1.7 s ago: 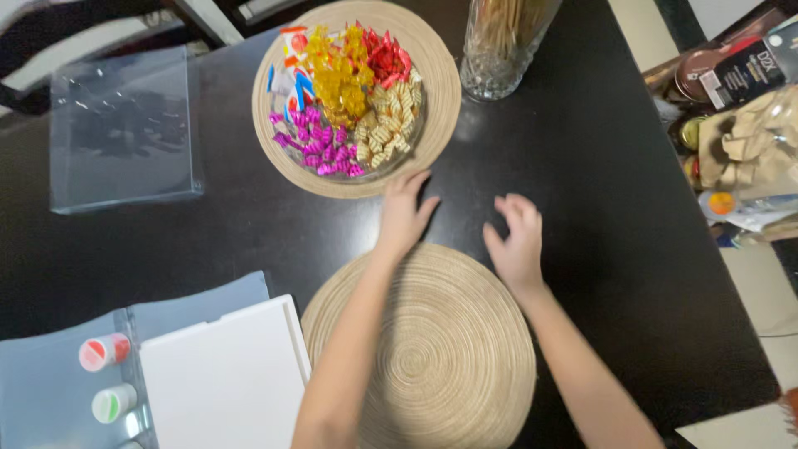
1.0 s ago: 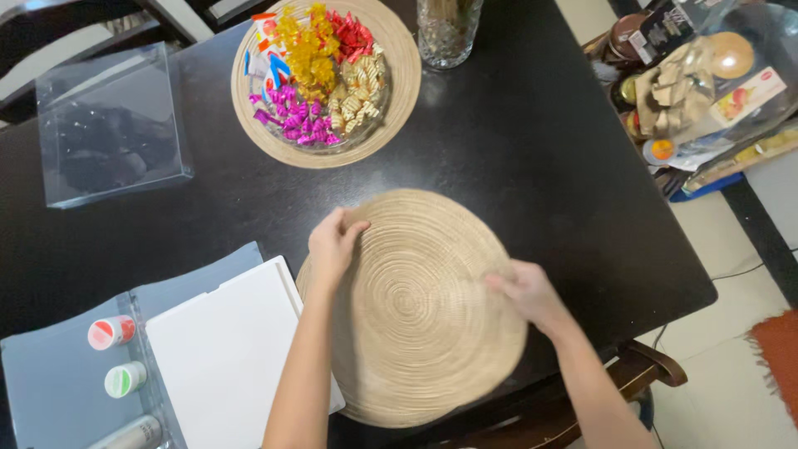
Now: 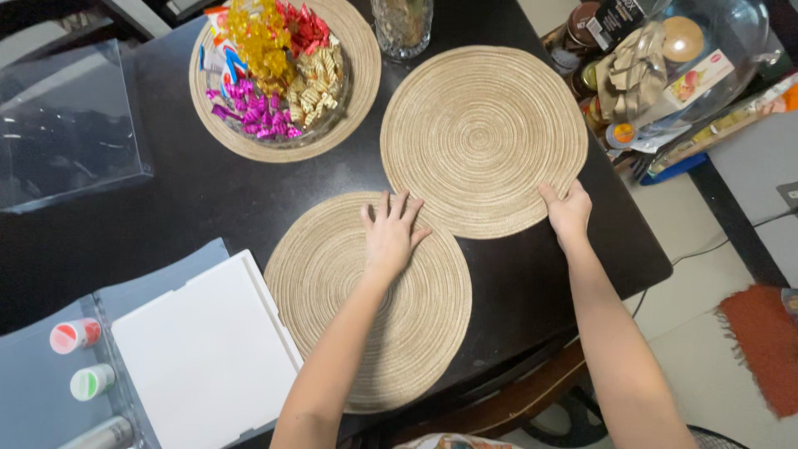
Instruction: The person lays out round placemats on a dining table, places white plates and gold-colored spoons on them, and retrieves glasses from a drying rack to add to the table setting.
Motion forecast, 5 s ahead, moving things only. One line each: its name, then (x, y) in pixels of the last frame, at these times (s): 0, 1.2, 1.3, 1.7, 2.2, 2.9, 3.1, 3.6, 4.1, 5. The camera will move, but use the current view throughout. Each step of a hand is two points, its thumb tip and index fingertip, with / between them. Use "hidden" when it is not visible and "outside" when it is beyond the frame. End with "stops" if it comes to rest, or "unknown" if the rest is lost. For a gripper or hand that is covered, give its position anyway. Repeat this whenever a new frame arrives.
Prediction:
round woven placemat: (483, 140) (546, 106) stops
round woven placemat: (368, 301) (471, 215) (467, 219) (466, 218) (270, 227) outside outside outside stops
white square tray: (209, 355) (209, 355) (209, 355) (209, 355) (209, 355) (209, 355) (209, 355) (209, 355) (207, 359) (413, 223)
open translucent plastic folder: (97, 372) (97, 372) (97, 372) (97, 372) (97, 372) (97, 372) (97, 372) (147, 379) (157, 367) (123, 377)
left hand: (430, 231)/(418, 199) (384, 291)/(360, 271) (397, 292)/(374, 269) (393, 300)/(360, 299) (155, 363)/(96, 338) outside outside outside (5, 439)/outside outside
right hand: (544, 188)/(555, 178) (552, 229)/(555, 209) (545, 235)/(552, 217) (549, 261)/(553, 222) (355, 297)/(354, 254) outside outside (301, 328)/(314, 310) (251, 376)/(288, 341) (442, 295)/(439, 285)

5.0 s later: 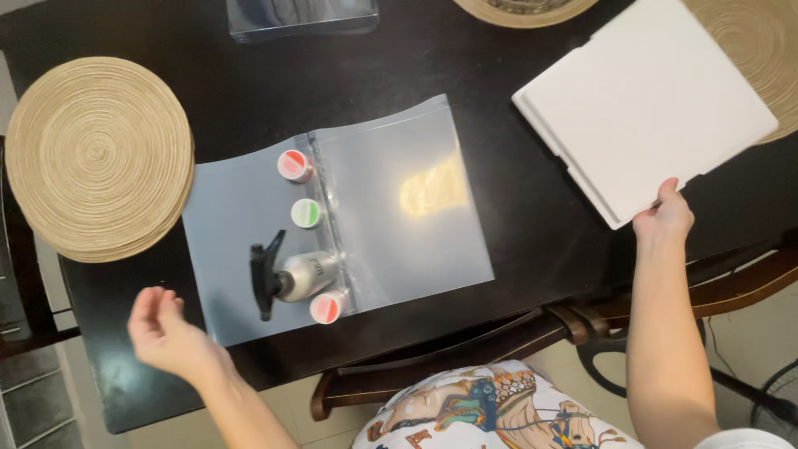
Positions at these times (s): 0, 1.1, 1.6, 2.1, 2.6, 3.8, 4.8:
white square tray: (645, 106) (689, 80) stops
clear plastic box lid: (303, 15) outside outside (691, 56) (705, 64) stops
open translucent plastic folder: (329, 222) (329, 222) (329, 222) (329, 222) (329, 222) (366, 211) (514, 197)
silver spray bottle with black trigger: (303, 274) (303, 274) (303, 274) (303, 274) (303, 274) (342, 260) (513, 239)
small jar with red and white lid: (294, 166) (294, 166) (294, 166) (294, 166) (294, 166) (328, 154) (475, 137)
small jar with green and white lid: (307, 213) (307, 213) (307, 213) (307, 213) (307, 213) (340, 202) (493, 186)
small jar with red and white lid: (327, 307) (327, 307) (327, 307) (327, 307) (327, 307) (364, 295) (528, 281)
left hand: (171, 298)/(155, 289) (286, 27)/(243, 30) (257, 42)/(256, 42) (630, 127)/(603, 103) (619, 180)/(614, 164) (243, 297)/(236, 295) (377, 283)/(371, 278)
right hand: (672, 178)/(661, 172) (396, 33)/(404, 5) outside outside (744, 164)/(768, 144) (513, 201)/(517, 201) (681, 170)/(687, 159)

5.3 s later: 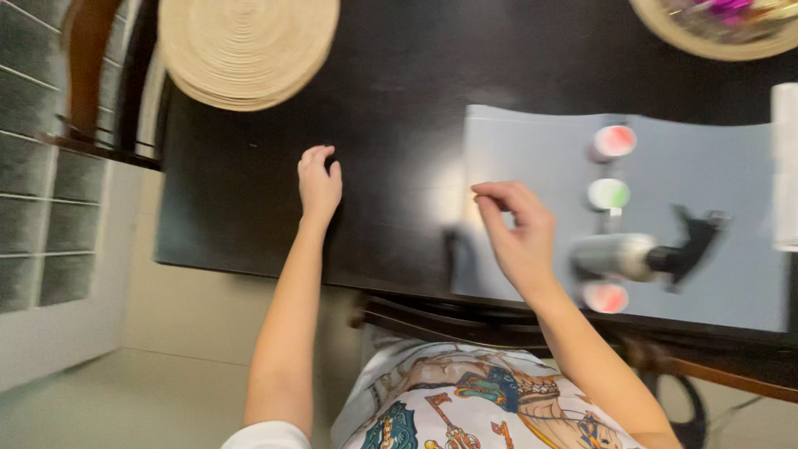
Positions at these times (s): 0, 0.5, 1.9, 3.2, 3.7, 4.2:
round woven placemat: (247, 25) (247, 25) (388, 69) outside stops
round woven placemat: hidden hidden (255, 196) (253, 193) (260, 112) (285, 31)
left hand: (338, 166)/(333, 153) (256, 119)/(251, 91) (267, 141)/(246, 116) (211, 219)/(170, 211) (177, 126)/(177, 124) (262, 119)/(230, 100)
right hand: (483, 202)/(479, 190) (371, 188)/(372, 184) (467, 86)/(469, 100) (352, 188)/(354, 170) (367, 96)/(369, 91) (349, 186)/(365, 159)

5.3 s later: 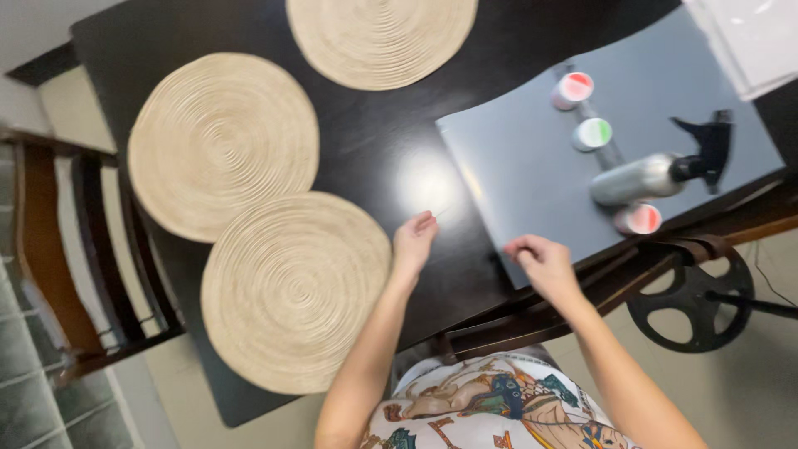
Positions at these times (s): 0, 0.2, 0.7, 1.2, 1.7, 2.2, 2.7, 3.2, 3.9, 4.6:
open translucent plastic folder: (611, 150) (607, 152) (581, 144) (549, 109) (513, 71) (479, 53) (464, 55) (438, 54) (410, 34) (415, 62)
silver spray bottle with black trigger: (646, 178) (646, 178) (607, 180) (544, 131) (488, 85) (452, 73) (434, 72) (403, 75) (382, 56) (392, 55)
small jar with red and white lid: (572, 90) (572, 90) (568, 82) (548, 33) outside outside outside outside outside hidden
small jar with green and white lid: (592, 135) (592, 135) (582, 128) (542, 85) (507, 46) (465, 34) (447, 35) (418, 35) (387, 22) hidden
small jar with red and white lid: (638, 220) (638, 220) (615, 218) (539, 180) (478, 138) (449, 125) (434, 127) (406, 127) (398, 113) (403, 107)
left hand: (434, 225)/(429, 211) (477, 215)/(455, 203) (467, 188)/(462, 186) (411, 100)/(408, 96) (371, 44)/(362, 35) (333, 67)/(325, 56) (316, 73)/(311, 64) (302, 110)/(296, 87) (295, 125)/(285, 107) (262, 329)/(216, 351)
right hand: (520, 251)/(511, 246) (655, 243)/(639, 247) (713, 162)/(740, 139) (656, 168)/(694, 148) (597, 159)/(639, 140) (569, 134)/(607, 111) (555, 127)/(598, 98) (526, 129)/(574, 100) (514, 85)/(555, 40) (386, 254)/(378, 224)

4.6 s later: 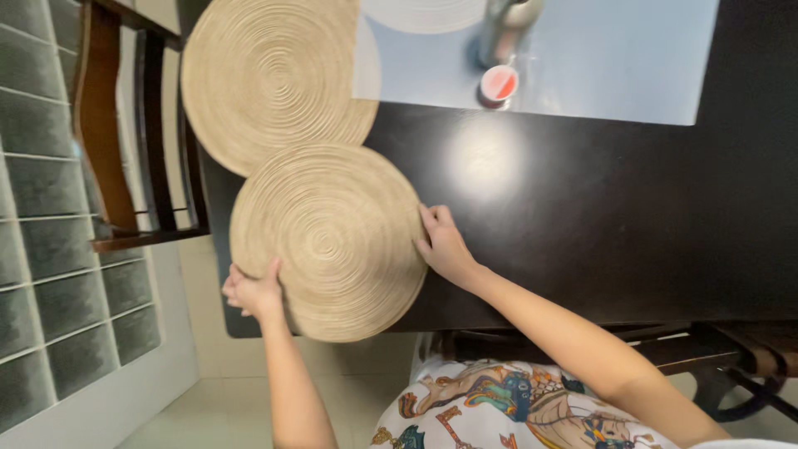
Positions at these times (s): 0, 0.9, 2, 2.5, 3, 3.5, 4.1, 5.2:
round woven placemat: (328, 242) (676, 224) outside stops
round woven placemat: hidden (327, 243) (327, 243) (347, 244) (479, 237) (572, 231) stops
open translucent plastic folder: (530, 52) (530, 52) (530, 52) (530, 52) (530, 52) (530, 52) (528, 2) (534, 28)
silver spray bottle with black trigger: (507, 25) (507, 25) (507, 25) (507, 25) (507, 25) (507, 25) (507, 25) (508, 43)
small jar with red and white lid: (499, 85) (499, 85) (499, 85) (499, 85) (499, 85) (499, 85) (499, 85) (502, 112)
left hand: (278, 261)/(231, 267) (586, 246)/(575, 224) (736, 253)/(756, 196) (459, 248)/(425, 231) (563, 285)/(547, 243) (456, 143)/(443, 132) (489, 145)/(485, 124) (377, 118)/(360, 108)
right hand: (418, 239)/(420, 206) outside outside (692, 217)/(691, 200) (567, 198)/(556, 187) (676, 111)/(648, 124) (648, 96)/(630, 99) (661, 131)/(642, 133)

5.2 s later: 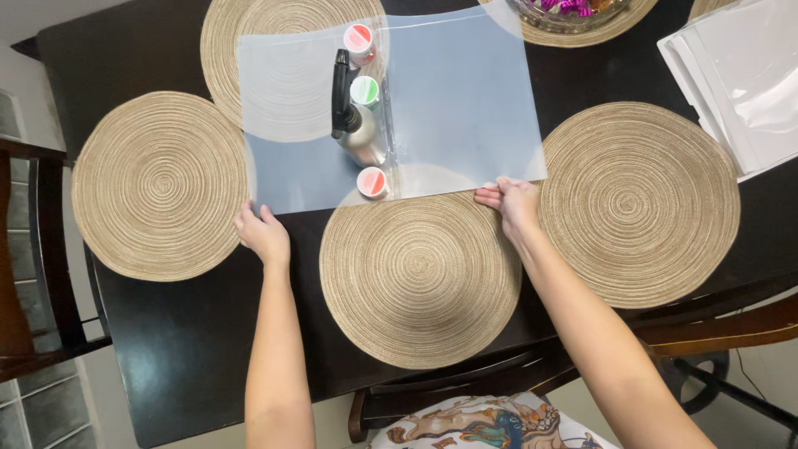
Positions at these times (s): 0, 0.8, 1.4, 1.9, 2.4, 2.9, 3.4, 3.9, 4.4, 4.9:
open translucent plastic folder: (388, 110) (412, 141) (420, 142) (455, 171) (484, 181) (504, 184) (516, 196) (523, 203) (507, 208) (493, 203)
silver spray bottle with black trigger: (357, 130) (395, 169) (404, 171) (454, 199) (485, 214) (507, 218) (521, 229) (528, 244) (509, 253) (479, 244)
small jar with red and white lid: (359, 42) (369, 87) (375, 92) (409, 124) (459, 135) (492, 139) (508, 147) (525, 160) (526, 167) (483, 154)
small jar with green and white lid: (364, 91) (385, 127) (393, 132) (426, 157) (461, 167) (485, 168) (498, 178) (507, 191) (492, 194) (469, 189)
small jar with red and white lid: (372, 183) (412, 215) (422, 217) (472, 241) (493, 257) (509, 262) (523, 274) (528, 286) (516, 293) (490, 286)
left hand: (265, 206)/(247, 199) (293, 261)/(287, 250) (442, 317)/(421, 272) (436, 312)/(408, 277) (455, 327)/(438, 291) (435, 316)/(445, 297) (450, 326)/(395, 279) (452, 334)/(398, 279) (437, 336)/(372, 285) (429, 339)/(372, 291)
right hand: (504, 178)/(492, 181) (527, 192)/(520, 195) (480, 210)/(477, 215) (528, 227)/(523, 228) (552, 253)/(549, 257) (568, 263)/(565, 267) (578, 276)/(577, 282) (596, 291)/(592, 299) (651, 238)/(680, 224) (653, 219)/(665, 226)

